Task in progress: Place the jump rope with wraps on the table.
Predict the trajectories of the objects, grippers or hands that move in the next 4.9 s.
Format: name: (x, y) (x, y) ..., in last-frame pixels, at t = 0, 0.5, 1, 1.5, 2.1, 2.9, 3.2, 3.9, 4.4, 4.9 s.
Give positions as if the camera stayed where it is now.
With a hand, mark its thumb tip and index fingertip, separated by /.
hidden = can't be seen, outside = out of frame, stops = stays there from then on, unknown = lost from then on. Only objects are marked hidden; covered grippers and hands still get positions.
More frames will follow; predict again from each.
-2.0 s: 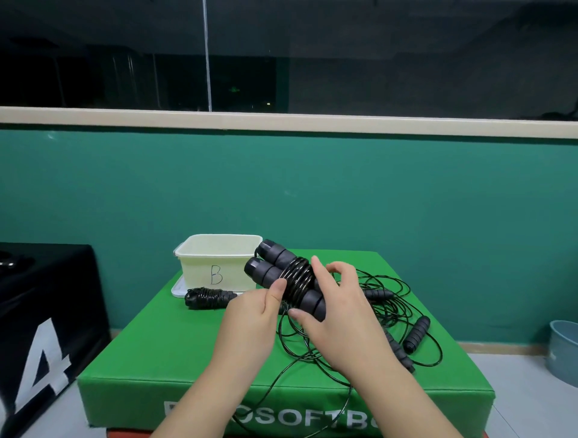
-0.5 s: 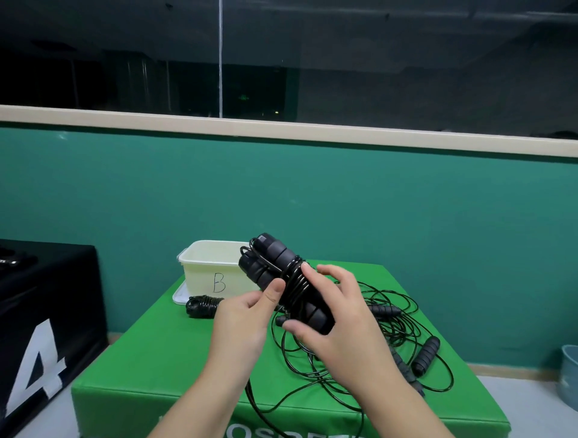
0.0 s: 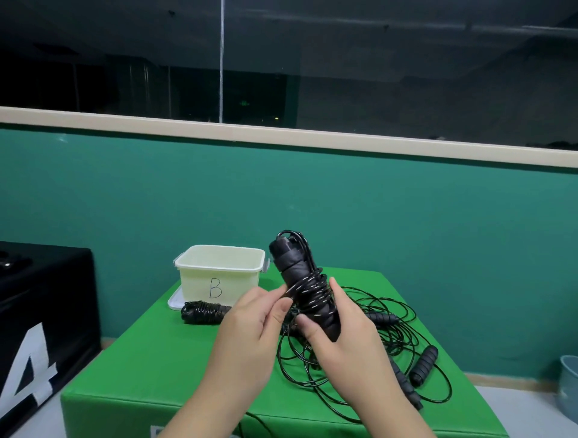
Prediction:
black jump rope with foam handles: (307, 287) (293, 302) (291, 302) (292, 291) (303, 286) (286, 300) (292, 301) (287, 301) (285, 295) (306, 291)
left hand: (290, 295)/(297, 305) (273, 277)/(262, 291) (267, 292)/(273, 322) (264, 287)/(278, 312) (272, 294)/(288, 272) (265, 278)/(246, 326) (268, 293)/(246, 335) (256, 297)/(268, 306) (265, 279)/(235, 327) (276, 290)/(286, 308)
right hand: (296, 315)/(329, 266) (318, 309)/(296, 321) (312, 290)/(311, 285) (281, 319)/(302, 275) (313, 301)/(308, 278) (287, 317)/(289, 276) (272, 342)/(307, 265) (319, 303)/(293, 310) (269, 339)/(294, 273) (291, 324)/(336, 264)

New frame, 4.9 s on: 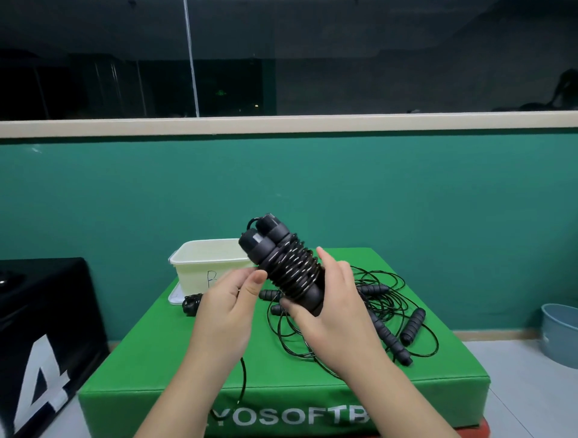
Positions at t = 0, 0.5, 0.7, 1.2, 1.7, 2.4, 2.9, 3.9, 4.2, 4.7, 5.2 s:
black jump rope with foam handles: (289, 267) (276, 275) (272, 277) (281, 273) (290, 272) (277, 274) (303, 286) (298, 316) (302, 319) (307, 322) (300, 326)
left hand: (261, 269)/(272, 283) (247, 258)/(257, 267) (236, 262)/(248, 299) (255, 275)/(257, 304) (265, 279)/(262, 283) (259, 262)/(252, 305) (278, 293)/(289, 303) (319, 291)/(294, 277) (337, 292)/(293, 277) (319, 293)/(303, 275) (315, 290)/(302, 278)
right hand: (279, 298)/(316, 241) (287, 291)/(285, 279) (292, 284)/(280, 275) (277, 293)/(295, 243) (282, 288)/(303, 251) (264, 304)/(263, 258) (282, 312)/(305, 259) (301, 274)/(300, 253) (329, 275)/(316, 285) (340, 271)/(327, 284) (363, 261)/(341, 308)

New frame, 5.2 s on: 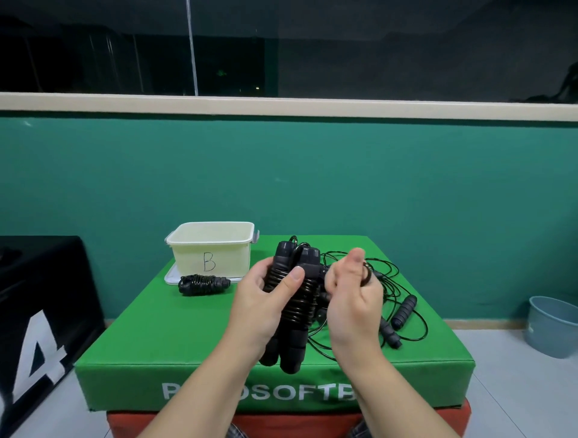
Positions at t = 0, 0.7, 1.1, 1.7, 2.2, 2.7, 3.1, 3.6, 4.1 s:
black jump rope with foam handles: (294, 303) (301, 320) (285, 329) (254, 343) (260, 337) (259, 338) (266, 337) (264, 341) (255, 345)
left hand: (311, 270)/(298, 258) (328, 311)/(303, 279) (300, 308)/(293, 291) (264, 321)/(257, 324) (258, 312)/(249, 328) (258, 323)/(257, 307) (260, 317)/(255, 316) (255, 316)/(249, 314) (258, 317)/(257, 322)
right hand: (359, 241)/(335, 287) (341, 257)/(326, 287) (336, 285)/(325, 308) (265, 323)/(266, 322) (266, 323)/(278, 301) (261, 317)/(270, 299) (272, 318)/(279, 307) (262, 320)/(265, 312) (260, 319)/(258, 310)

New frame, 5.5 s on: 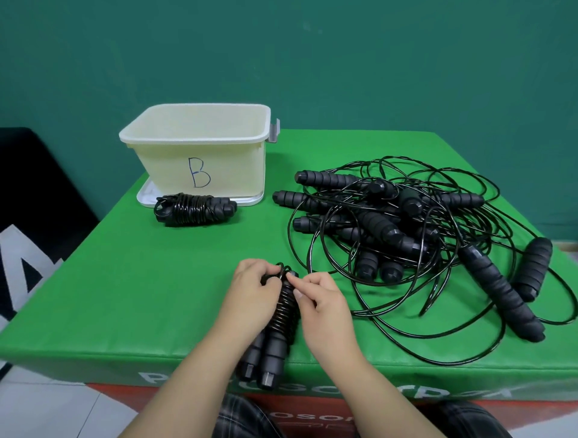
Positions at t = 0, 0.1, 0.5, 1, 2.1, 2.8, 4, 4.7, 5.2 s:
black jump rope with foam handles: (276, 323) (275, 325) (294, 276) (301, 289) (296, 288) (270, 270) (262, 254) (240, 273) (193, 235)
left hand: (273, 275)/(282, 269) (274, 277)/(281, 270) (287, 246)/(288, 242) (303, 256)/(299, 258) (291, 276)/(299, 265) (253, 268)/(245, 255) (263, 251)/(250, 266) (200, 259)/(195, 252) (159, 219)/(155, 212)
right hand: (296, 289)/(284, 273) (296, 290)/(284, 269) (314, 256)/(312, 226) (291, 238)/(277, 224) (295, 245)/(284, 220) (257, 292)/(284, 276) (260, 269)/(280, 271) (246, 282)/(282, 259) (291, 271)/(290, 270)

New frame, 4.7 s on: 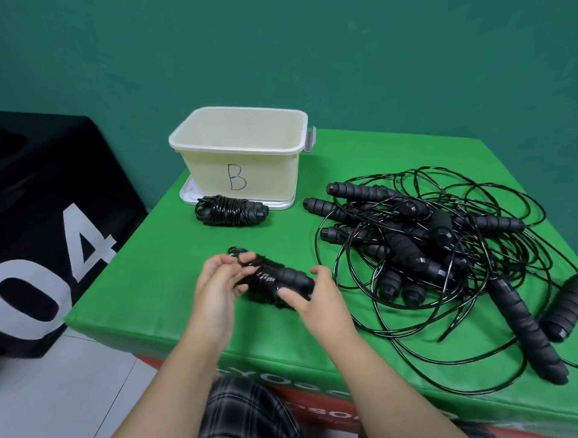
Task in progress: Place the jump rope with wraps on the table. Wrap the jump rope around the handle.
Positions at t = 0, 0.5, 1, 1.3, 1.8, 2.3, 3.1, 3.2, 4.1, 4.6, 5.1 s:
black jump rope with foam handles: (269, 280) (227, 235) (241, 228) stops
black jump rope with foam handles: hidden hidden hidden hidden hidden (424, 221) (421, 222) (422, 225) (402, 206) (397, 158) (363, 150)
left hand: (235, 267)/(232, 262) (201, 223)/(198, 219) (200, 239)/(188, 236) (249, 272)/(242, 268) (297, 269)/(306, 278) (297, 274)/(308, 270) (317, 257)/(322, 256) (326, 235)/(331, 232) (368, 174)/(372, 185) (393, 79)/(393, 95) (397, 57)/(376, 74)
right hand: (274, 290)/(308, 269) (316, 282)/(315, 280) (317, 285)/(314, 285) (328, 285)/(321, 280) (449, 177)/(441, 170) (413, 203)/(408, 198) (408, 240)/(410, 234) (408, 241)/(413, 216) (412, 240)/(424, 204) (419, 225)/(442, 190) (431, 247)/(423, 225)

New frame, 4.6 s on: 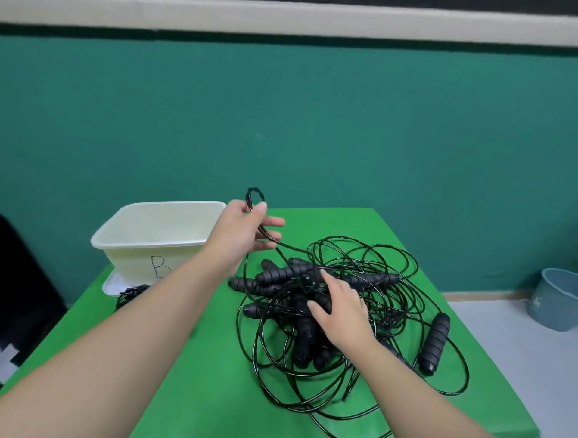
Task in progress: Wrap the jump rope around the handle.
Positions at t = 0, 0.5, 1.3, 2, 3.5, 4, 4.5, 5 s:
black jump rope with foam handles: (280, 248) (245, 251) (312, 317) (320, 248) (317, 194) (305, 198) (302, 207) (306, 193)
left hand: (261, 201)/(265, 210) (246, 200)/(234, 212) (305, 309)/(312, 310) (288, 207)/(283, 232) (219, 160)/(216, 138) (298, 110)/(303, 132) (286, 124)/(296, 137) (244, 94)/(257, 96)
right hand: (309, 296)/(323, 265) (314, 315)/(311, 296) (314, 312)/(310, 305) (341, 262)/(337, 258) (368, 137)/(365, 149) (325, 130)/(322, 145) (293, 175)/(297, 182) (335, 176)/(338, 205)

